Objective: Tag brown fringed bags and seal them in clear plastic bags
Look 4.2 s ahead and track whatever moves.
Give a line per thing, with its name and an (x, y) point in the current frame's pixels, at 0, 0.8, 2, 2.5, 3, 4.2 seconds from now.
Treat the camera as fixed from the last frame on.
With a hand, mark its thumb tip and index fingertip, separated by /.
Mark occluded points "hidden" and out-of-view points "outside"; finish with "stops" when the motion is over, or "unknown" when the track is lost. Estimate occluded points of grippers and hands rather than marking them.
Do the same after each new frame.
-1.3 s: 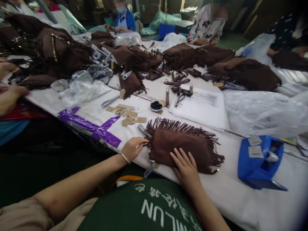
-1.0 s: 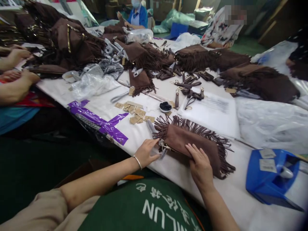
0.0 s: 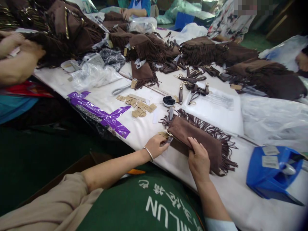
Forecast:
brown fringed bag: (198, 141) (197, 141) (197, 138) (191, 138) (193, 141) (195, 141)
gray wrapped wrist strap: (171, 114) (171, 114) (171, 114) (158, 129) (133, 126) hidden
left hand: (171, 147)/(169, 146) (164, 136)/(166, 142) (173, 137)/(179, 133) (157, 119)/(165, 118) (139, 126)/(140, 121) (159, 133)/(168, 139)
right hand: (192, 149)/(189, 137) (168, 144)/(167, 148) (187, 145)/(183, 132) (182, 151)/(173, 136) (181, 150)/(172, 135) (179, 150)/(172, 134)

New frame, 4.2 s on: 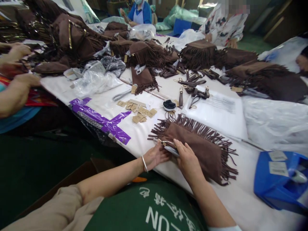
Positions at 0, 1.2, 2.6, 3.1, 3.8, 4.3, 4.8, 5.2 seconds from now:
brown fringed bag: (197, 148) (198, 154) (193, 152) (197, 150) (198, 158) (192, 153) (188, 155) (187, 152)
left hand: (160, 140)/(170, 145) (185, 155)/(187, 142) (200, 183)/(215, 171) (211, 178)/(232, 179) (193, 162)/(205, 161) (164, 127)/(162, 126) (182, 121)/(181, 128) (195, 120)/(195, 130)
right hand: (182, 157)/(174, 141) (181, 171)/(177, 157) (225, 204)/(216, 189) (228, 187)/(213, 174) (233, 164)/(226, 150) (201, 167)/(197, 152) (225, 143)/(212, 147) (214, 128)/(203, 133)

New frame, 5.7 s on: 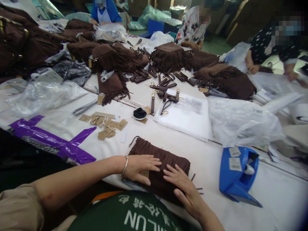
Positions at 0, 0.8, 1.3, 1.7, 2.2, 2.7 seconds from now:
brown fringed bag: (159, 168) (154, 169) (156, 173) (154, 177) (155, 168) (155, 168)
left hand: (149, 188)/(162, 174) (135, 138)/(135, 138) (142, 156)/(142, 157) (138, 142)/(139, 143) (139, 115)/(138, 116) (172, 121)/(172, 118)
right hand: (175, 192)/(166, 178) (165, 146)/(167, 145) (157, 172)/(155, 162) (163, 158)/(161, 144) (135, 161)/(133, 146) (142, 160)/(141, 144)

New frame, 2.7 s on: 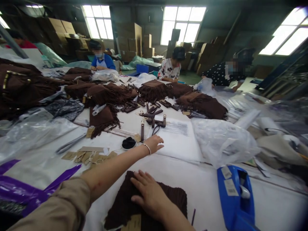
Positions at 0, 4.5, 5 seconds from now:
brown fringed bag: (147, 207) (147, 207) outside
clear plastic bag: hidden (154, 215) outside
left hand: (162, 147)/(161, 144) outside (84, 223)/outside

